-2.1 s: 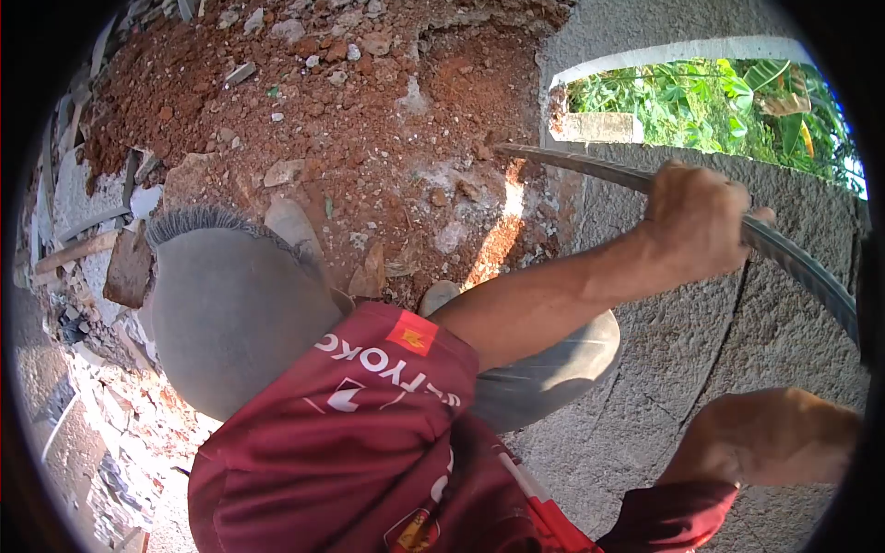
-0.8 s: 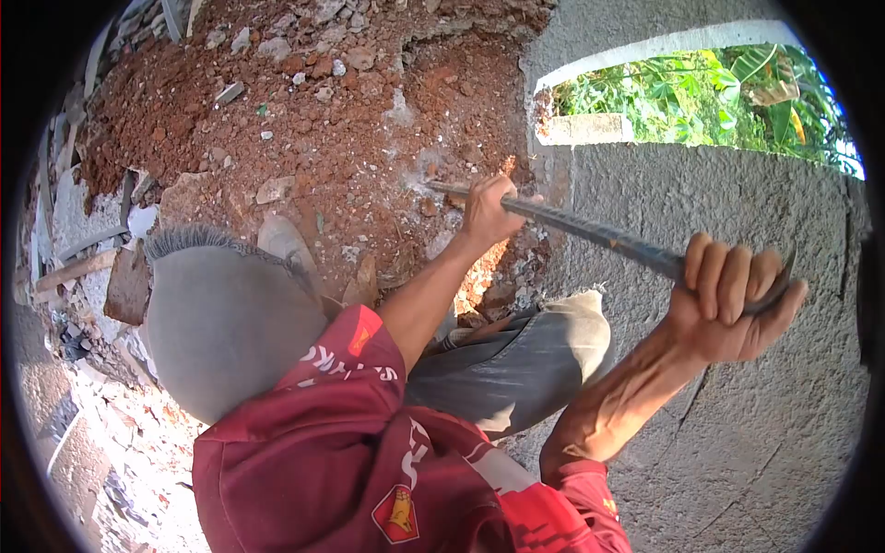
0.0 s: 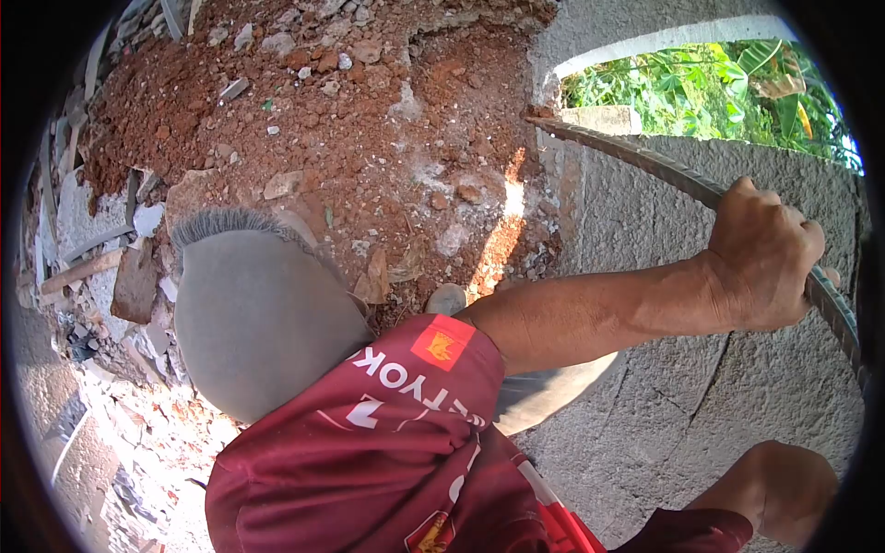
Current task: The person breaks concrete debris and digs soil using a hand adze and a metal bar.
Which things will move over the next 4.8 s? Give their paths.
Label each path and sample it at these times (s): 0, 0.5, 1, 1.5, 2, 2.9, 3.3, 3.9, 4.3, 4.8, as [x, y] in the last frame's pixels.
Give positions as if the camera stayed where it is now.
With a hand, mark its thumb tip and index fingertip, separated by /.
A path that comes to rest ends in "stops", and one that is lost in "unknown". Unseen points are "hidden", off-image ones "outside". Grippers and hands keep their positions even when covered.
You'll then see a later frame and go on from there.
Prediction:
ribbed metal digging bar: [719, 200] [557, 285] [752, 251] [528, 233] [611, 235] [440, 244] [712, 224] [455, 174] [559, 159] [586, 82]
left hand: [811, 266]/[769, 259] [550, 227]/[528, 238] [758, 239]/[716, 226] [508, 179]/[488, 179] [608, 163]/[574, 173] [461, 165]/[452, 174] [708, 190]/[661, 196] [456, 113]/[442, 133] [542, 114]/[518, 134] [573, 102]/[556, 110]

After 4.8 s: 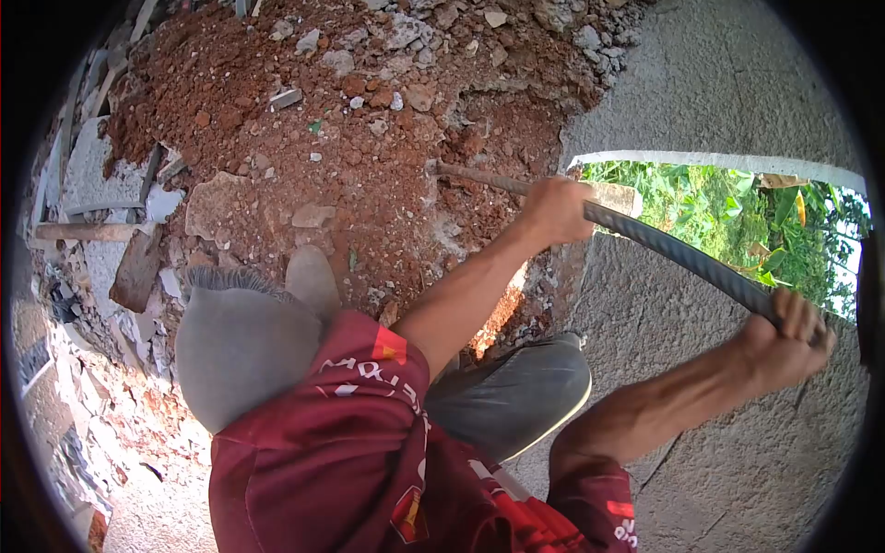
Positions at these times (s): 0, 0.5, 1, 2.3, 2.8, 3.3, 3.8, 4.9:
ribbed metal digging bar: [629, 228] [465, 315] [754, 384] [702, 303] [508, 358] [671, 360] [533, 335] [649, 306]
left hand: [607, 227]/[592, 231] [482, 228]/[469, 243] [749, 383]/[729, 368] [752, 372]/[731, 359] [501, 280]/[496, 283] [682, 322]/[653, 324] [521, 270]/[510, 263] [625, 300]/[610, 282]
right hand: [824, 360]/[808, 361] [475, 494]/[490, 463] unknown

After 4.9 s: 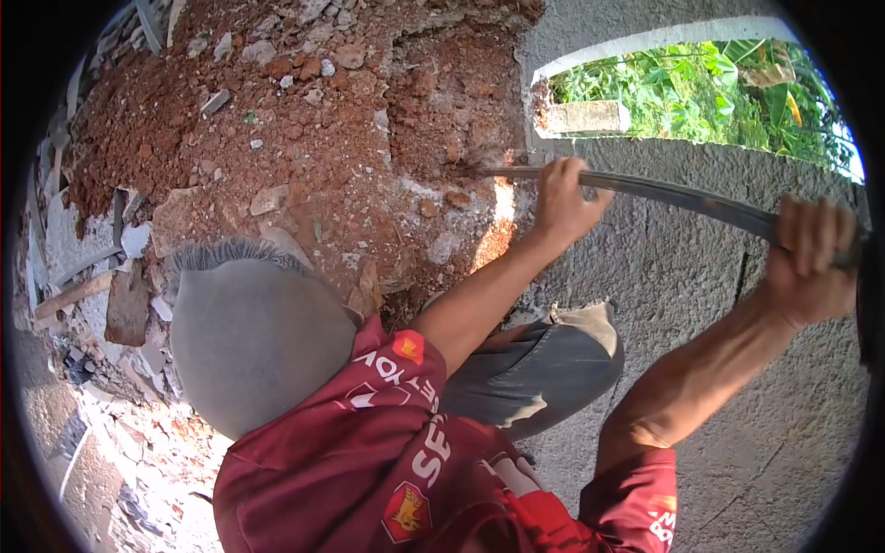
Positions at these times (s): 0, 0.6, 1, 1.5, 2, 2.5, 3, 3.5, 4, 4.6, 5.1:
ribbed metal digging bar: [643, 189] [553, 307] [799, 309] [602, 189] [676, 243] [608, 118] [599, 158] [767, 285] [617, 129] [738, 286] [535, 144]
left hand: [618, 196]/[595, 179] [559, 254]/[537, 262] [793, 291]/[774, 290] [583, 187]/[576, 177] [677, 226]/[637, 227] [611, 146]/[587, 106] [594, 149]/[568, 151] [775, 271]/[730, 258] [605, 140]/[590, 132] [747, 269]/[699, 264] [547, 151]/[522, 137]
right hand: [842, 313]/[802, 307] [649, 499]/[610, 468] unknown

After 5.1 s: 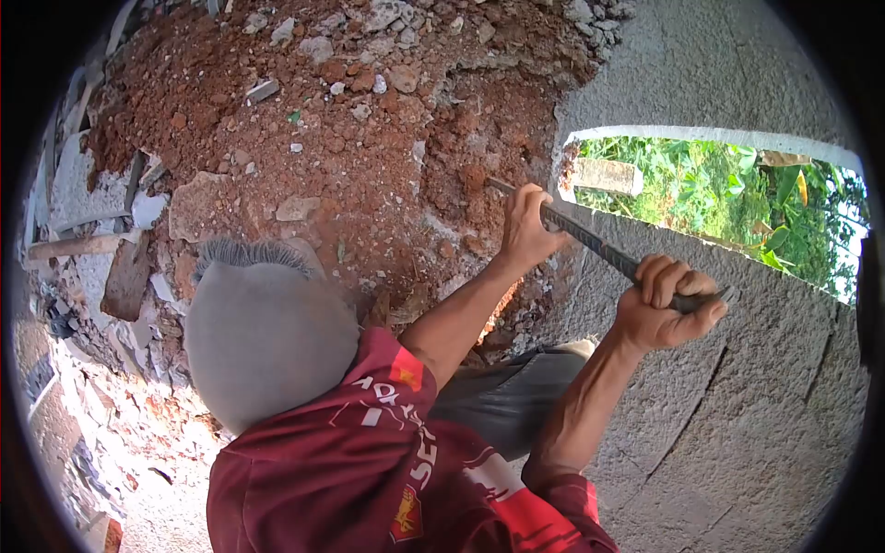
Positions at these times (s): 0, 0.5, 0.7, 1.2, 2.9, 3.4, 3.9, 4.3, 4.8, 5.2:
ribbed metal digging bar: [574, 231] [545, 331] [672, 350] [622, 209] [570, 360] [745, 369] [537, 344] [652, 393] [649, 292] [565, 381]
left hand: [575, 228]/[556, 210] [560, 271]/[540, 286] [690, 308]/[656, 314] [626, 200]/[603, 201] [582, 299]/[556, 309] [786, 437]/[776, 428] [546, 289]/[530, 298] [652, 356]/[632, 350] [653, 276]/[628, 286] [578, 336]/[563, 338]
right hand: [728, 309]/[685, 285] [586, 492]/[560, 449] outside/[710, 532] [804, 302]/[771, 279] outside/[607, 515] unknown

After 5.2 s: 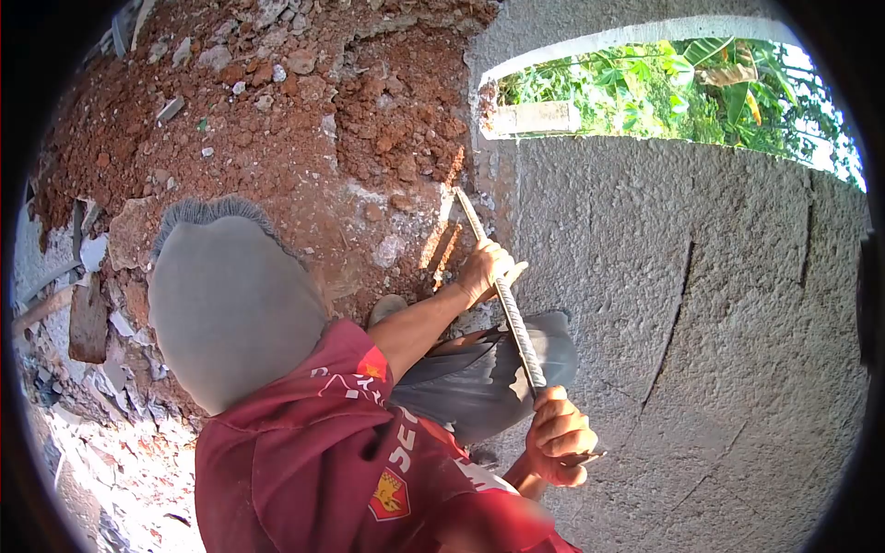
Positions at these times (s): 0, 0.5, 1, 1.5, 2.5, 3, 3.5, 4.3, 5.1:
ribbed metal digging bar: [512, 312] [612, 311] [533, 225] [470, 297] [606, 189] [477, 316] [699, 259] [486, 321] [617, 199]
left hand: [524, 267]/[508, 273] [616, 272]/[591, 268] [530, 202]/[517, 206] [473, 257]/[462, 255] [606, 189]/[574, 197] [486, 283]/[464, 274] [763, 336]/[742, 316] [491, 268]/[469, 275] [597, 206]/[569, 194]
right hand: [590, 484]/[552, 449] [725, 538]/[692, 515] [697, 284]/[650, 293] [481, 427]/[486, 412] [798, 261]/[756, 268] [553, 446]/[516, 436] unknown

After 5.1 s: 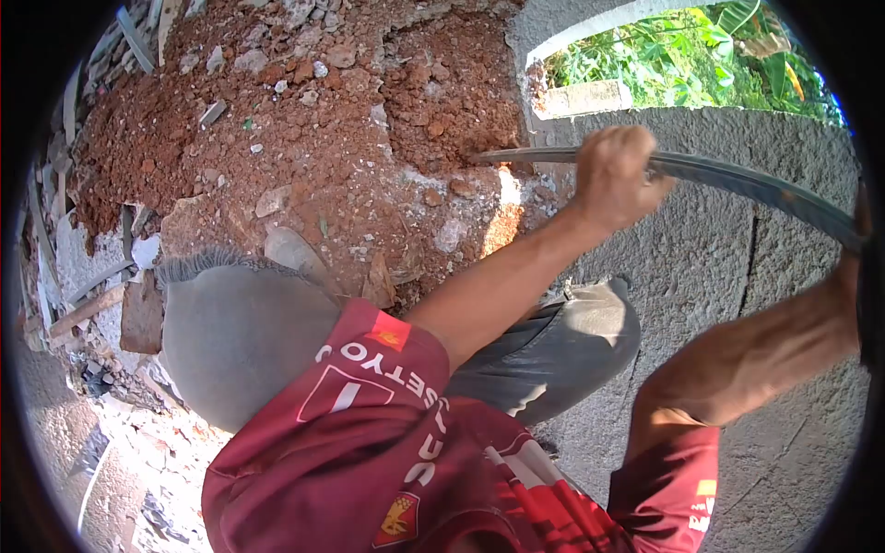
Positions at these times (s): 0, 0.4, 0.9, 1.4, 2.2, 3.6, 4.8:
ribbed metal digging bar: [678, 166] [510, 308] [731, 309] [565, 225] [644, 294] [659, 260] outside
left hand: [658, 177]/[629, 165] [520, 264]/[504, 247] [733, 291]/[691, 280] [537, 192]/[514, 199] [641, 232]/[608, 238] [648, 211]/[614, 222] outside

